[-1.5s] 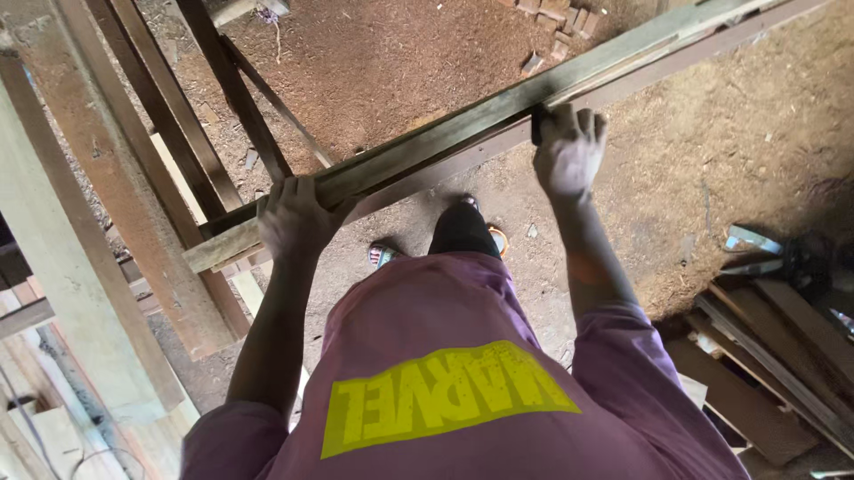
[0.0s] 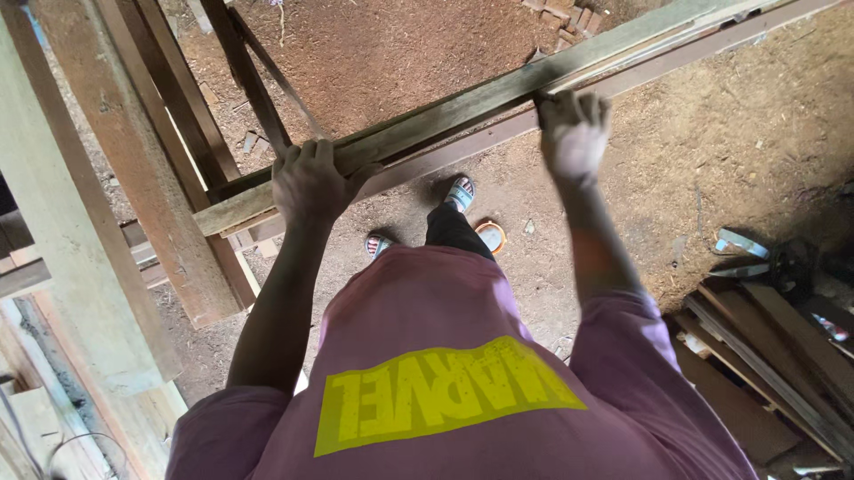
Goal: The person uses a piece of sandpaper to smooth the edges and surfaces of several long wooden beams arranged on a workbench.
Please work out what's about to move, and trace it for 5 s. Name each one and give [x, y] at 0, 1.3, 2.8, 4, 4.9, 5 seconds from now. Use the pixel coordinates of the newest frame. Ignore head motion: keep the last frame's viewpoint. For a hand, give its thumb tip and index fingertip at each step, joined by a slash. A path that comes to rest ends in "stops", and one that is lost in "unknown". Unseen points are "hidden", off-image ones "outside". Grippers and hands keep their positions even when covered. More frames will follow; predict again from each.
dark sandpaper sheet: [544, 107] [472, 129] [461, 135] [459, 141] [448, 138] [462, 127]
right hand: [538, 101]/[535, 96] [508, 119]/[479, 104] [445, 147]/[444, 138] [455, 145]/[457, 149] [447, 145]/[446, 146] [464, 143]/[457, 140]

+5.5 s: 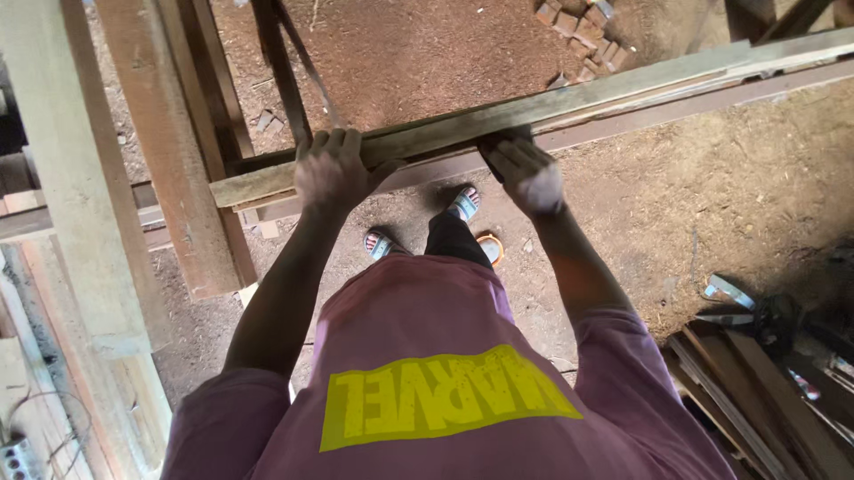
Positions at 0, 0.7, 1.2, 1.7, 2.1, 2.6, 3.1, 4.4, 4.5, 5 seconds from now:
dark sandpaper sheet: [500, 148] [504, 140] [559, 120] [433, 158] [513, 127] [613, 89] [625, 95] [401, 170] [423, 173] [456, 158]
long grooved wooden beam: [487, 124] [484, 125] [491, 125] [490, 126] [495, 130] [490, 132] [484, 157] [480, 186] stops
left hand: [401, 167]/[353, 143] [399, 160]/[348, 146] [396, 150]/[350, 140] [395, 142]/[349, 139] [395, 137]/[349, 136] [387, 131]/[341, 152] [388, 163]/[351, 173] [414, 195]/[410, 195] [432, 196]/[426, 191] [391, 212]/[352, 204]
right hand: [484, 159]/[484, 160] [493, 144]/[489, 144] [556, 126]/[554, 118] [426, 172]/[428, 161] [534, 128]/[542, 116] [586, 110]/[583, 102] [606, 106]/[615, 84] [451, 196]/[419, 140] [447, 195]/[435, 130] [463, 163]/[465, 146]

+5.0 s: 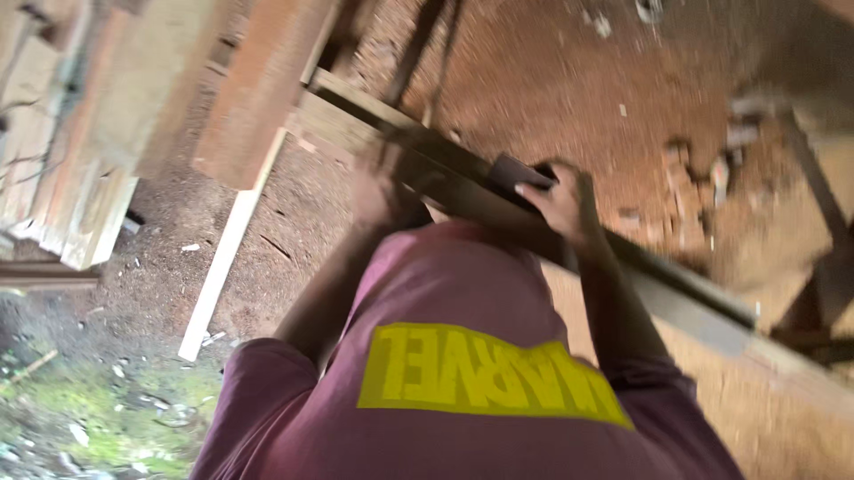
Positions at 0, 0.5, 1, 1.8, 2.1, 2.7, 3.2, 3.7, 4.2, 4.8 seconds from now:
dark sandpaper sheet: [518, 179] [440, 146] [520, 190] [448, 138] [330, 78] [341, 72] [574, 212] [560, 194] [580, 176] [557, 179]
left hand: [432, 177]/[407, 144] [420, 184]/[372, 144] [417, 181]/[380, 155] [415, 200]/[399, 165] [416, 198]/[405, 164] [414, 193]/[410, 162] [424, 202]/[410, 163] [499, 241]/[506, 195] [551, 237]/[572, 193] [474, 206]/[486, 152]
right hand: [520, 187]/[533, 175] [432, 158]/[456, 149] [506, 204]/[542, 199] [440, 158]/[473, 152] [329, 96]/[356, 83] [339, 95]/[365, 81] [568, 227]/[593, 215] [582, 194]/[582, 188] [583, 198]/[600, 185] [556, 193]/[574, 177]

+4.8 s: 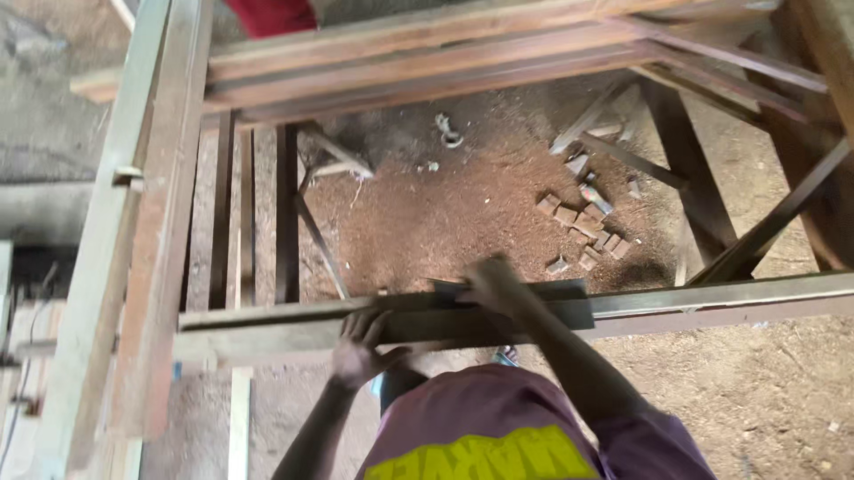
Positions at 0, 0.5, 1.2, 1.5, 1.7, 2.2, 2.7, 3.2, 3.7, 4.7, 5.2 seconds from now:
dark sandpaper sheet: [451, 292] [505, 298] [480, 279] [392, 285] [456, 275] [500, 240] [508, 244] [548, 252] [544, 248] [532, 241] [555, 245]
long grooved wooden beam: [394, 327] [394, 327] [394, 327] [394, 327] [394, 327] [322, 308] [334, 318] [337, 303] [321, 306] [336, 307] [356, 309]
left hand: [408, 350]/[386, 310] [390, 354]/[365, 321] [365, 341]/[335, 304] [372, 333]/[337, 301] [367, 331]/[334, 300] [335, 343]/[328, 282] [351, 326]/[335, 302] [365, 306]/[334, 285] [356, 321]/[328, 292] [344, 325]/[339, 298] [372, 314]/[361, 300]
right hand: [457, 301]/[461, 283] [514, 297]/[513, 273] [486, 292]/[491, 264] [411, 297]/[417, 283] [462, 287]/[468, 270] [505, 248]/[514, 242] [509, 246]/[511, 242] [540, 252]/[543, 249] [540, 257]/[544, 247] [531, 244]/[531, 244] [556, 245]/[562, 244]

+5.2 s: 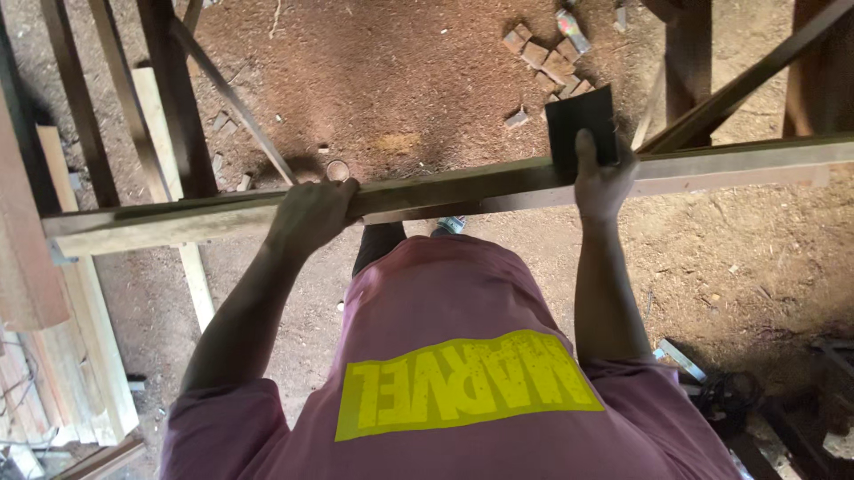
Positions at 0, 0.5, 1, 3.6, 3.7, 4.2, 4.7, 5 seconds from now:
dark sandpaper sheet: [582, 129] [519, 158] [506, 146] [627, 103] [556, 113] [554, 107] [555, 101] [564, 112]
long grooved wooden beam: [347, 209] [341, 201] [376, 186] [427, 144] [434, 153] stops
left hand: [363, 211]/[348, 195] [391, 216]/[386, 176] [422, 189]/[411, 161] [429, 156]/[405, 137] [429, 158]/[406, 138] [434, 158]/[410, 138] [439, 162]/[414, 139] [439, 158]/[419, 135]
right hand: [584, 129]/[590, 128] [514, 164]/[542, 124] [474, 187]/[497, 137] [603, 117]/[615, 101] [619, 112]/[641, 92] [567, 117]/[577, 83] [530, 121]/[533, 87] [553, 123]/[555, 88]

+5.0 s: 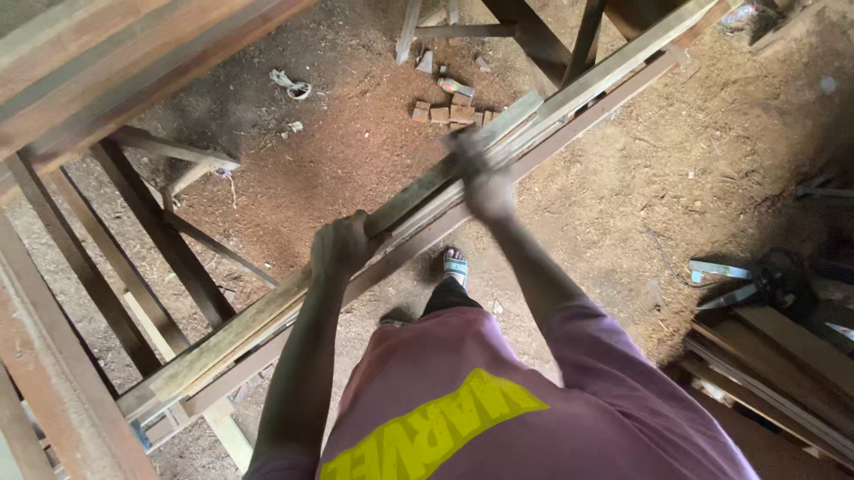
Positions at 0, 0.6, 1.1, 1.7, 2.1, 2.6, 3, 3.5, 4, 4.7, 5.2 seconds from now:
dark sandpaper sheet: [463, 144] [415, 183] [543, 111] [432, 171] [476, 133] [471, 151] [458, 165] [377, 247] [364, 248] [421, 192] [353, 259]
long grooved wooden beam: [360, 236] [360, 236] [360, 236] [379, 241] [417, 206] [454, 176] stops
left hand: [390, 232]/[366, 224] [387, 230]/[365, 227] [376, 245]/[364, 236] [372, 263]/[342, 233] [301, 349]/[239, 324] [335, 292]/[299, 294] [354, 279]/[315, 276] [351, 276]/[312, 271] [341, 271]/[316, 269] [350, 269]/[314, 267] [334, 267]/[320, 263]
right hand: [459, 157]/[445, 132] [442, 186]/[431, 165] [530, 128]/[529, 107] [425, 208]/[418, 180] [472, 160]/[468, 136] [459, 183]/[453, 156] [453, 201]/[446, 175] [418, 228]/[422, 208] [381, 256]/[370, 233] [424, 207]/[424, 181] [373, 264]/[358, 236]

